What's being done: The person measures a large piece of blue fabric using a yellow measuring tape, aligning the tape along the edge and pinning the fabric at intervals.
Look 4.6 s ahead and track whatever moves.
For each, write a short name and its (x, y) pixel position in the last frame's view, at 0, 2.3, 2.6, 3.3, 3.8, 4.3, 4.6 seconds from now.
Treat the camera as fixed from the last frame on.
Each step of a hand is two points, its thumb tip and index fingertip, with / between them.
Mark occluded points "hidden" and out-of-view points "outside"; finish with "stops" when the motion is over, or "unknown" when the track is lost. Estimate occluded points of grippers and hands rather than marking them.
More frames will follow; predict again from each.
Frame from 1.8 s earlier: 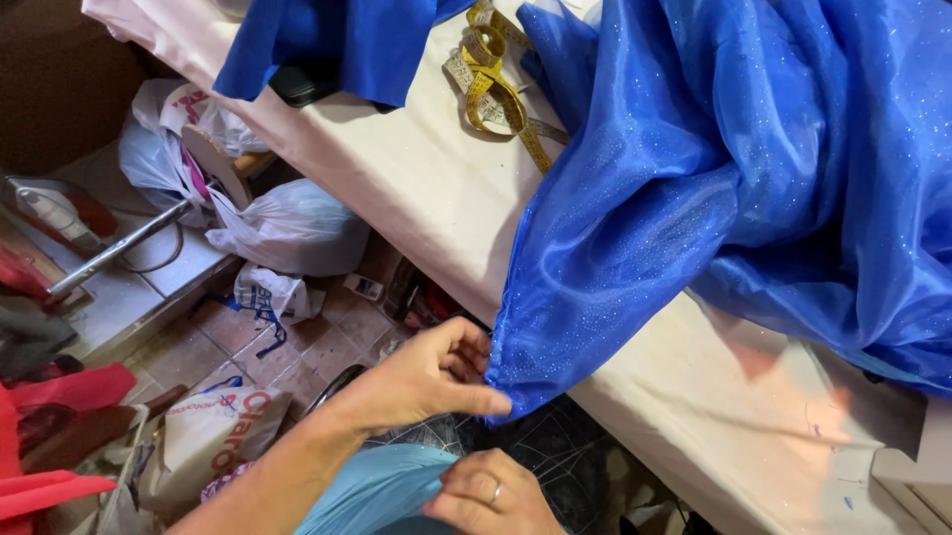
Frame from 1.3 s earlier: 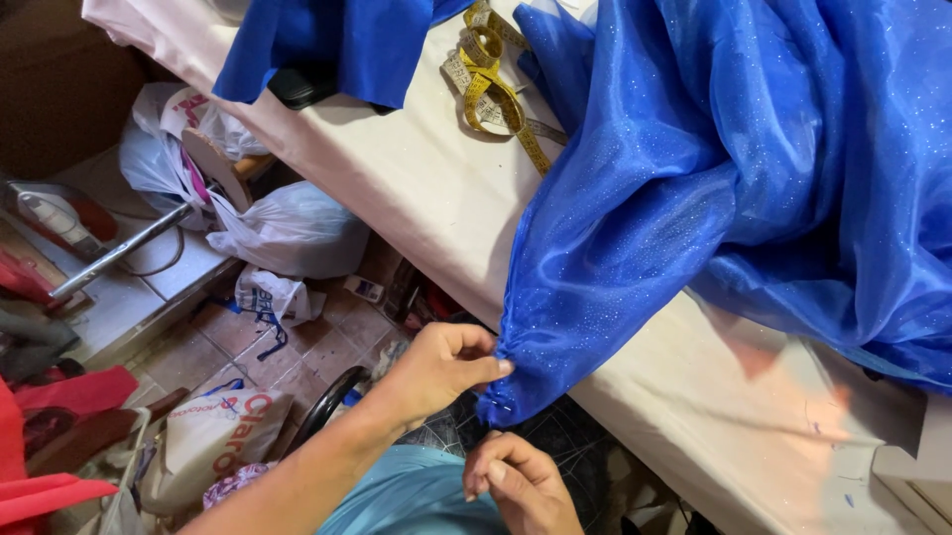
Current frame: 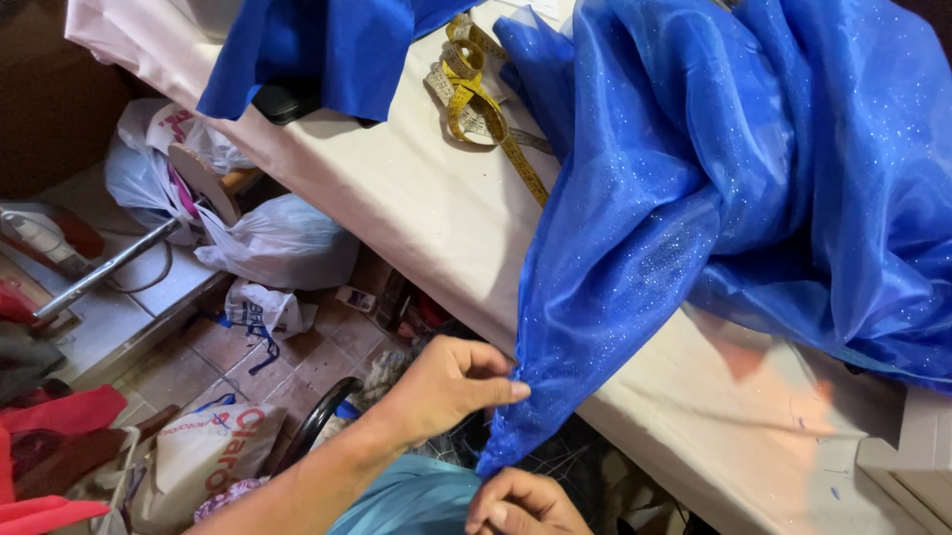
sparkly blue fabric: (729, 193) (787, 29) (686, 124) (594, 159) (580, 160) (587, 167) (573, 168)
left hand: (529, 389)/(519, 389) outside outside (445, 321)/(466, 345) (594, 385)/(584, 415) (638, 433)/(619, 468) (624, 434)/(614, 452)
right hand: (490, 503)/(478, 516) (868, 437)/(836, 416) (794, 485)/(782, 473) (672, 518)/(655, 508) outside (691, 476)/(665, 482) (695, 478)/(673, 485)

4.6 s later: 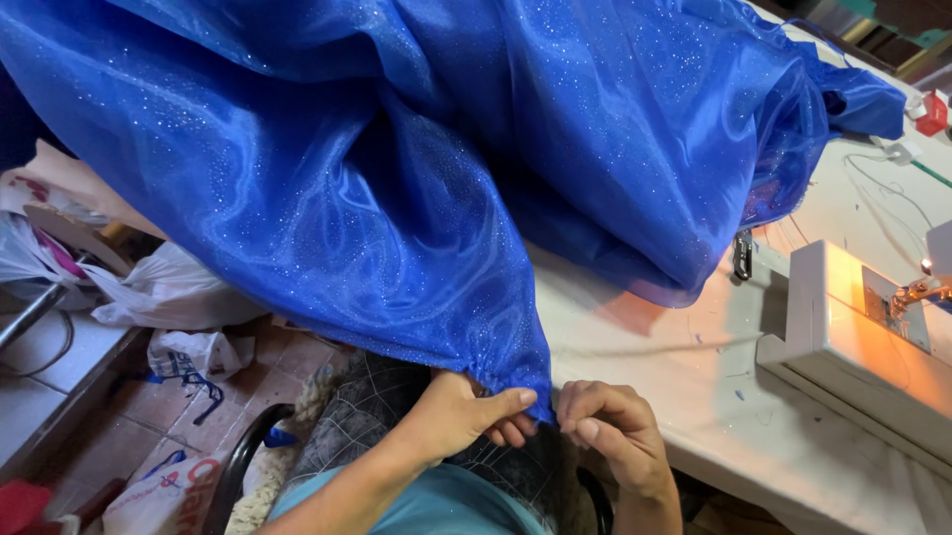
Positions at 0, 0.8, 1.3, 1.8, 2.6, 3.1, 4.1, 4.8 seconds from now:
sparkly blue fabric: (416, 141) (423, 135) (422, 130) (427, 132) (436, 130) (437, 128) (441, 125) (447, 130)
left hand: (534, 394)/(531, 414) (504, 372)/(508, 400) (476, 360)/(483, 393) (439, 350)/(449, 384) (435, 362)/(457, 379) (396, 334)/(410, 356) (371, 337)/(394, 357) (322, 316)/(334, 326)
right hand: (584, 423)/(571, 434) (580, 424)/(571, 436) (598, 418)/(587, 424) (607, 412)/(594, 421) (607, 412)/(593, 424) (609, 411)/(596, 419) (609, 412)/(595, 416) (617, 412)/(605, 417)

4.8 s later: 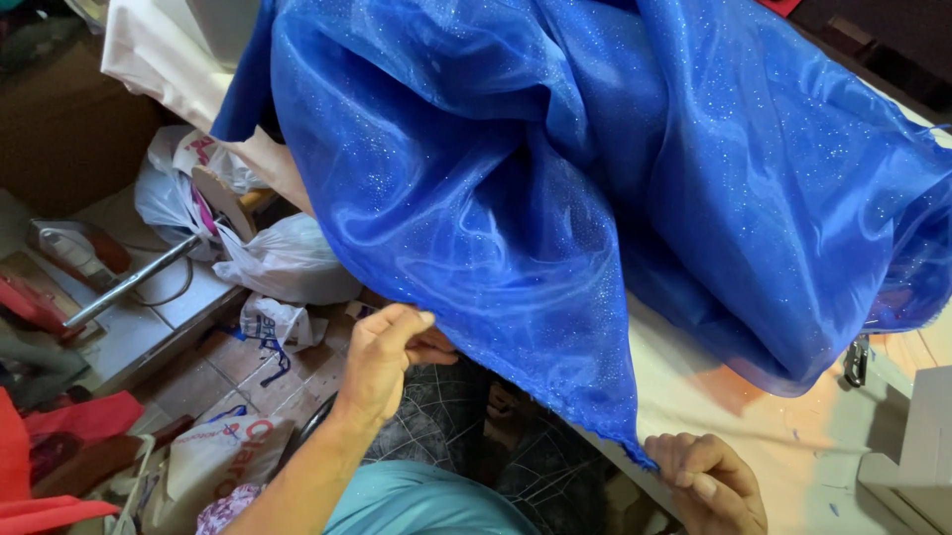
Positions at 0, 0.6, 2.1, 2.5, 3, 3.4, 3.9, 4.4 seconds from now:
sparkly blue fabric: (588, 178) (584, 178) (566, 185) (555, 182) (560, 179) stops
left hand: (434, 317)/(441, 329) (433, 311)/(425, 327) (616, 457)/(612, 471) (605, 440)/(605, 443) (610, 424)/(600, 433) (611, 419)/(601, 427) (593, 406)/(594, 410) (576, 384)/(585, 413)
right hand: (702, 484)/(687, 486) (692, 482)/(674, 483) (672, 505)/(652, 512) (666, 466)/(653, 468) (624, 452)/(614, 445) (627, 434)/(635, 450) (634, 433)/(647, 454) (634, 434)/(650, 455)

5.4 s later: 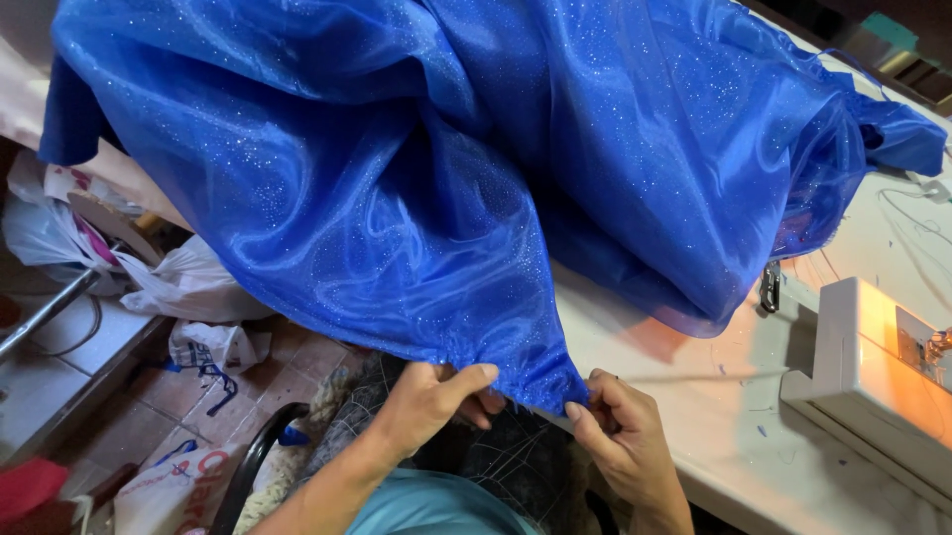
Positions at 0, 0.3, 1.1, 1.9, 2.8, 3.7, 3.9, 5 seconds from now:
left hand: (496, 370)/(503, 393) (500, 372)/(499, 387) (492, 368)/(501, 373) (465, 354)/(473, 375) (418, 341)/(424, 367) (397, 331)/(411, 362) (409, 337)/(412, 353) (356, 312)/(369, 327)

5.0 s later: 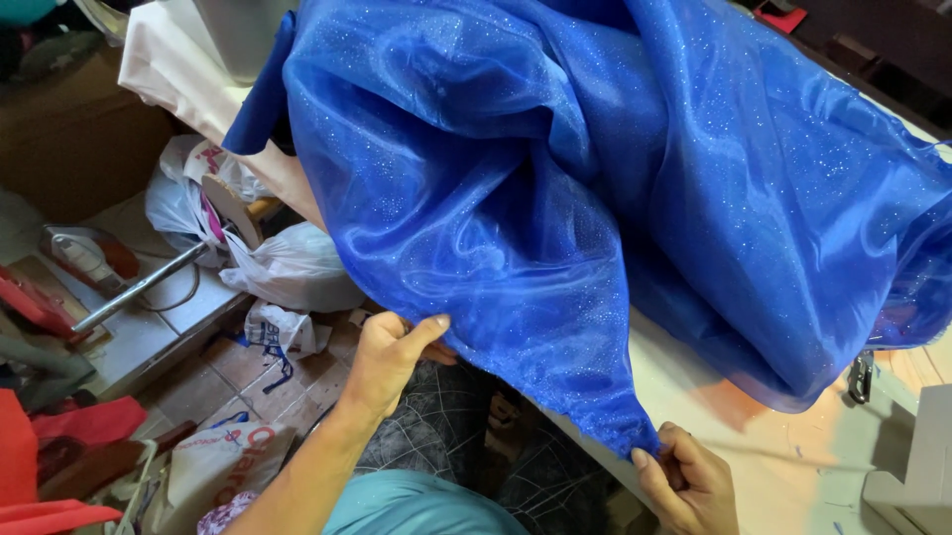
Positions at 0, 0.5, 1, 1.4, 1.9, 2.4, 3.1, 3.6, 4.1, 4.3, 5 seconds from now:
left hand: (448, 316)/(455, 332) (397, 302)/(425, 306) (386, 289)/(394, 288) (391, 299)/(398, 300) (350, 277)/(366, 272) (336, 243)/(342, 242) (480, 349)/(479, 368) (460, 340)/(468, 354) (571, 416)/(571, 436) (582, 423)/(580, 433) (534, 399)/(539, 414)
right hand: (636, 454)/(653, 470) (638, 454)/(655, 470) (637, 455)/(651, 469) (636, 455)/(650, 469) (638, 456)/(651, 467) (635, 453)/(653, 473) (634, 457)/(659, 480) (632, 458)/(651, 477) (619, 460)/(633, 470) (619, 463)/(627, 466) (621, 467)/(637, 478)

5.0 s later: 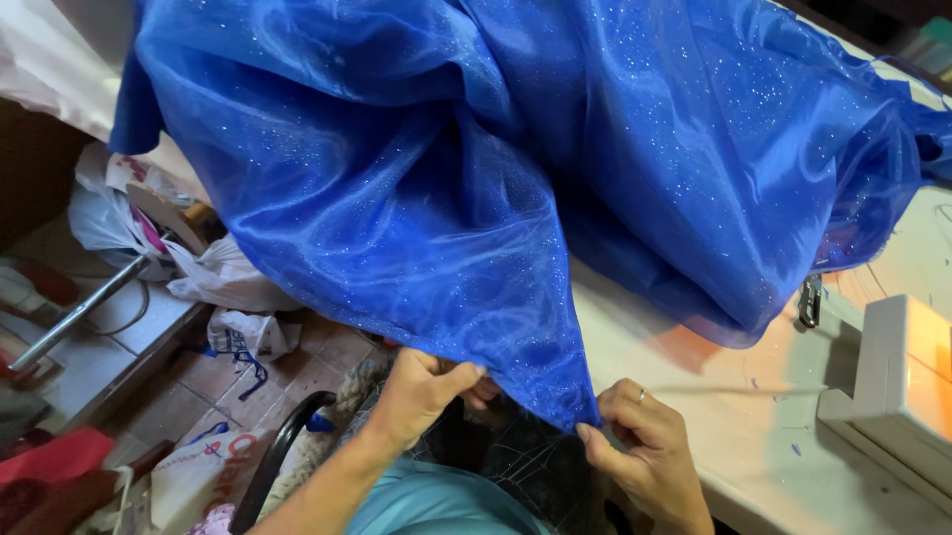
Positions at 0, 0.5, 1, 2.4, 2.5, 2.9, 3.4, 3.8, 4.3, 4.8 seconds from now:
sparkly blue fabric: (513, 156) (517, 151) (510, 153) (497, 163) (493, 161) (499, 153) (505, 151) (506, 153) (504, 145) (501, 155)
left hand: (486, 374)/(494, 389) (459, 360)/(463, 388) (445, 345)/(415, 380) (579, 428)/(575, 435) (578, 424)/(573, 431) (560, 404)/(558, 409) (553, 391)/(556, 408) (553, 392)/(554, 396) (544, 385)/(539, 392) (531, 375)/(534, 388)
right hand: (578, 429)/(595, 436) (583, 426)/(597, 435) (584, 425)/(596, 430) (596, 463)/(590, 459) (595, 464)/(585, 458) (617, 470)/(605, 466) (607, 430)/(602, 443) (579, 424)/(587, 403) (562, 400)/(572, 409) (561, 400)/(578, 408)

